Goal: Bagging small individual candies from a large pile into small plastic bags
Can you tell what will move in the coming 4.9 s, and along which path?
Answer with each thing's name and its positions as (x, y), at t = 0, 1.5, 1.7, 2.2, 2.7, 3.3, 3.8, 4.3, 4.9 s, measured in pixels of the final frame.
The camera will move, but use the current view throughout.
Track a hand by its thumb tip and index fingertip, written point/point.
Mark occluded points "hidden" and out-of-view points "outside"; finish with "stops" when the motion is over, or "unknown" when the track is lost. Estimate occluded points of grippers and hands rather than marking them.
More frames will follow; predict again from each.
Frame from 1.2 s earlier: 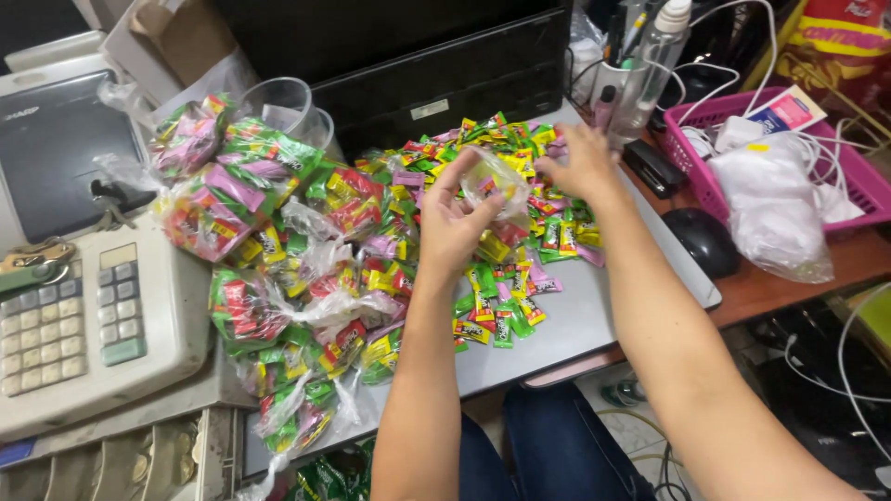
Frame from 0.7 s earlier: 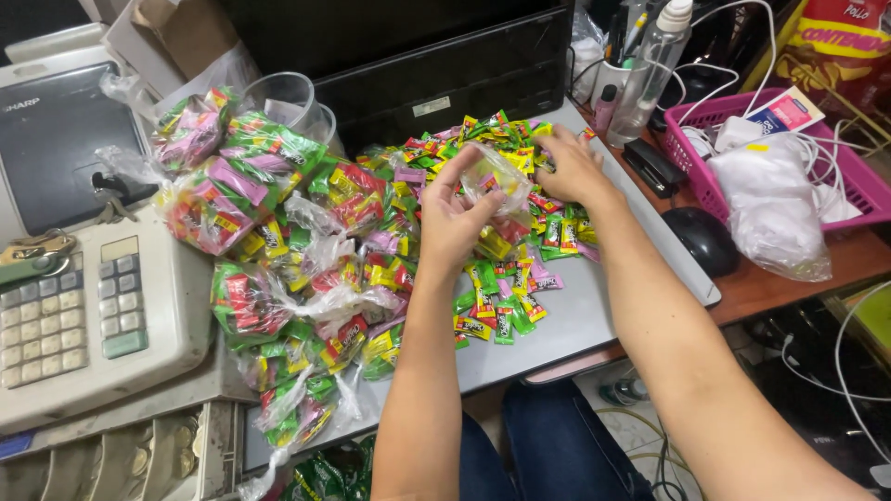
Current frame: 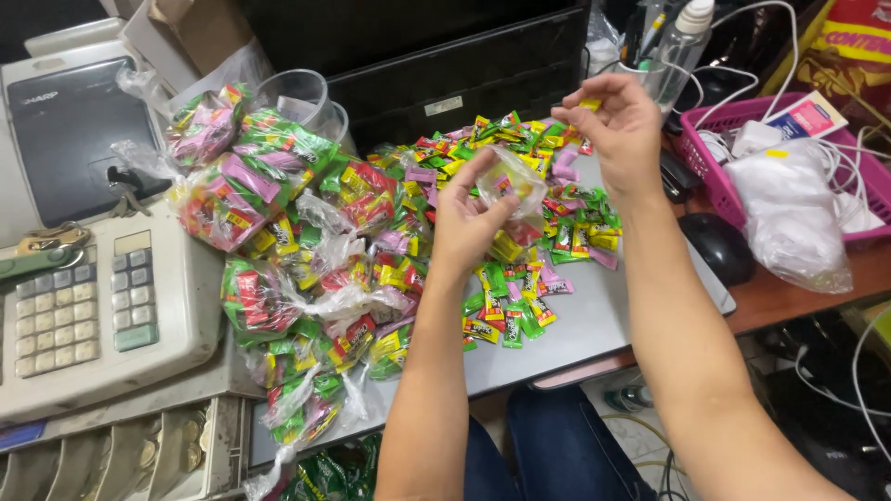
small clear plastic bag of candies: (511, 199) (509, 206) (510, 210) (504, 215) (509, 204) (509, 205) (512, 207) (524, 212) (515, 211)
bunch of pink and yellow wrapped candies: (589, 106) (545, 123) (535, 137) hidden hidden hidden hidden hidden hidden
bunch of green and red wrapped candies: hidden hidden hidden hidden hidden (568, 129) (557, 133) (543, 138) (538, 153)
left hand: (515, 203)/(492, 149) (515, 198)/(489, 150) (514, 199)/(489, 150) (511, 200)/(495, 152) (505, 202)/(486, 150) (509, 202)/(491, 150) (516, 209)/(497, 150) (531, 213)/(516, 161) (523, 205)/(496, 156)
right hand: (566, 115)/(582, 99) (527, 145)/(570, 100) (521, 154)/(550, 123) (500, 184)/(489, 178) (541, 207)/(548, 168) (552, 149)/(561, 128) (546, 143)/(549, 121) (530, 139)/(533, 126) (516, 152)/(519, 125)

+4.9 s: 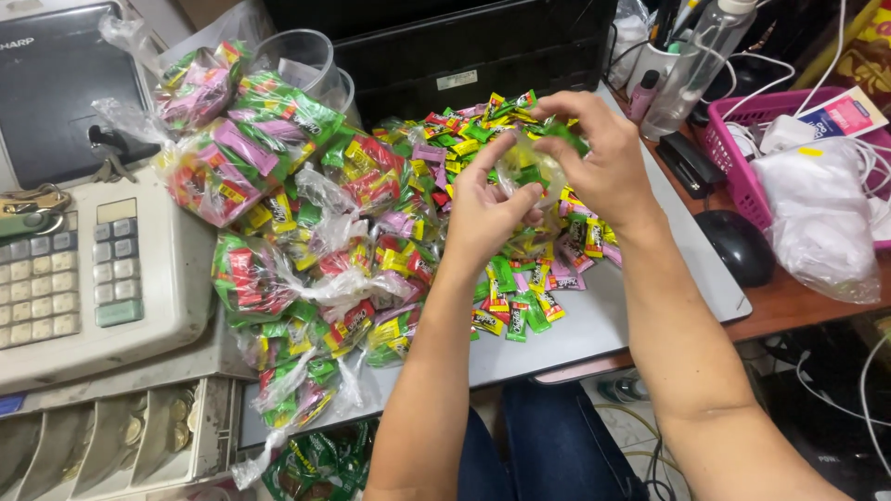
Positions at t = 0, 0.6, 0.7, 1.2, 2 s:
red wrapped candy: hidden hidden hidden (579, 144) (525, 169)
left hand: (538, 191)/(512, 136) (527, 182)/(504, 125) (517, 173)/(493, 118) (524, 182)/(502, 124) (526, 185)/(506, 129)
right hand: (535, 132)/(541, 103) (574, 135)/(596, 100) (563, 149)/(577, 115) (583, 152)/(579, 142) (534, 141)/(541, 125)

